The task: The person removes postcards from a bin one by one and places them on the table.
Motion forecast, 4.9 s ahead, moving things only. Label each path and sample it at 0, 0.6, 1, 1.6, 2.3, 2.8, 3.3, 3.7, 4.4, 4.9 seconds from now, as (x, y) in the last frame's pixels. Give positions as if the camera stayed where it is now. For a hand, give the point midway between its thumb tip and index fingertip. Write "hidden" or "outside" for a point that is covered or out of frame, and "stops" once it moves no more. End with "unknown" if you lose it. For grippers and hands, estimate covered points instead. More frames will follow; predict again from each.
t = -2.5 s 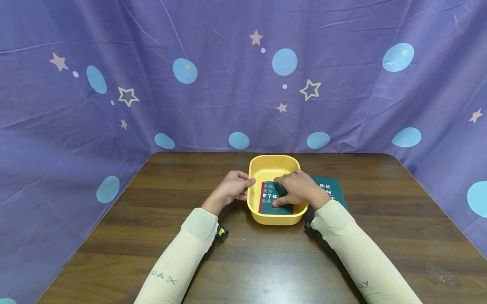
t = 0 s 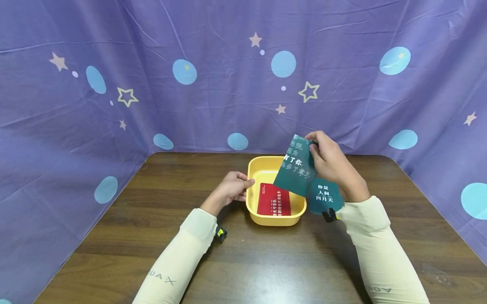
teal postcard with faded and white text: (297, 166) (320, 164) (331, 171) (331, 184) (326, 192) stops
right hand: (303, 142) (326, 140) (335, 147) (328, 162) (319, 178) (315, 181) (315, 184) (312, 179) (288, 163) (269, 176)

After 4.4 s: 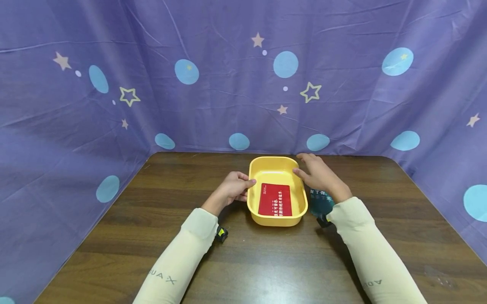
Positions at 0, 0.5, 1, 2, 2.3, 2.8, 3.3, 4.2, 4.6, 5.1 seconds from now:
red postcard with white text: (275, 200) (275, 200) (275, 200) (275, 199) (275, 198) (275, 196) (276, 193) (280, 180) (290, 172) (306, 172)
right hand: (289, 164) (270, 176) (267, 192) (268, 197) (268, 195) (268, 191) (269, 182) (279, 159) (290, 153) (304, 150)

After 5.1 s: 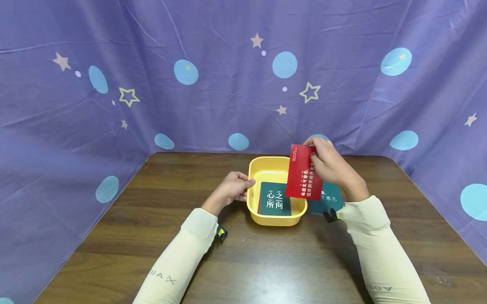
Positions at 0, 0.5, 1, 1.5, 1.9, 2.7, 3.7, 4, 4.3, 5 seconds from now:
red postcard with white text: (305, 172) (313, 170) (324, 174) (326, 184) (326, 190) stops
right hand: (303, 150) (318, 147) (329, 153) (326, 163) (319, 173) (315, 184) (308, 168) (297, 165) (282, 166) (266, 182)

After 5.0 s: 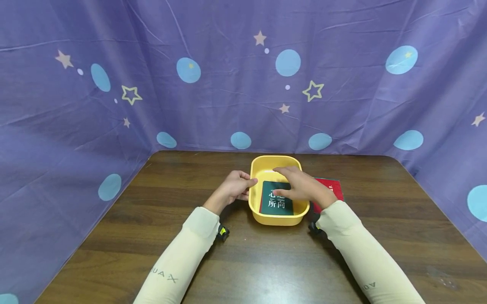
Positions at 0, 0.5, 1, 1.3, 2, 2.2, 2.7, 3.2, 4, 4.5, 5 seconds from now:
teal postcard with four large characters: (277, 198) (277, 198) (278, 198) (278, 198) (277, 196) (278, 195) (277, 192) (281, 185) (304, 166) (325, 168) (332, 178)
right hand: (268, 181) (267, 190) (269, 194) (269, 194) (269, 189) (271, 186) (273, 174) (280, 162) (310, 144) (331, 144) (333, 156)

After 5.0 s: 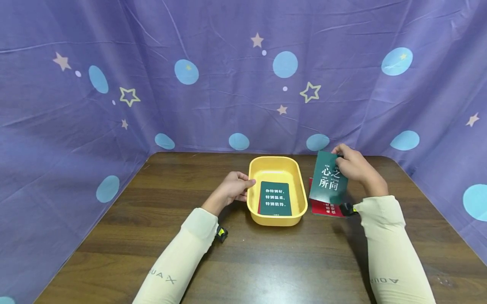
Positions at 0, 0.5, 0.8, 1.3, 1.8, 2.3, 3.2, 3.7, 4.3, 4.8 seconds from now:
teal postcard with four large characters: (330, 178) (329, 189) (329, 192) stops
right hand: (331, 157) (325, 169) (321, 174) (318, 181) (318, 183) (314, 177) (278, 167) (267, 181) (267, 193) (268, 195)

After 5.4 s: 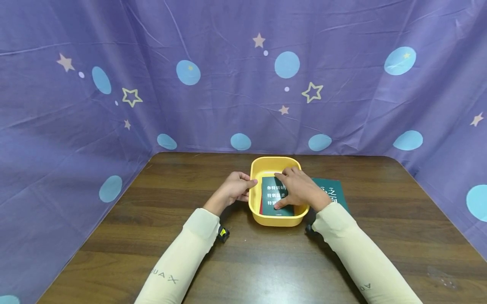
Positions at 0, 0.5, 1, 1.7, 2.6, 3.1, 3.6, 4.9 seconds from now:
teal postcard with three lines of text: (278, 196) (277, 192) (277, 191) (283, 180) (318, 160) (329, 166) (332, 180) (330, 198)
right hand: (269, 190) (267, 181) (271, 174) (284, 158) (326, 138) (336, 144) (335, 161) (319, 183)

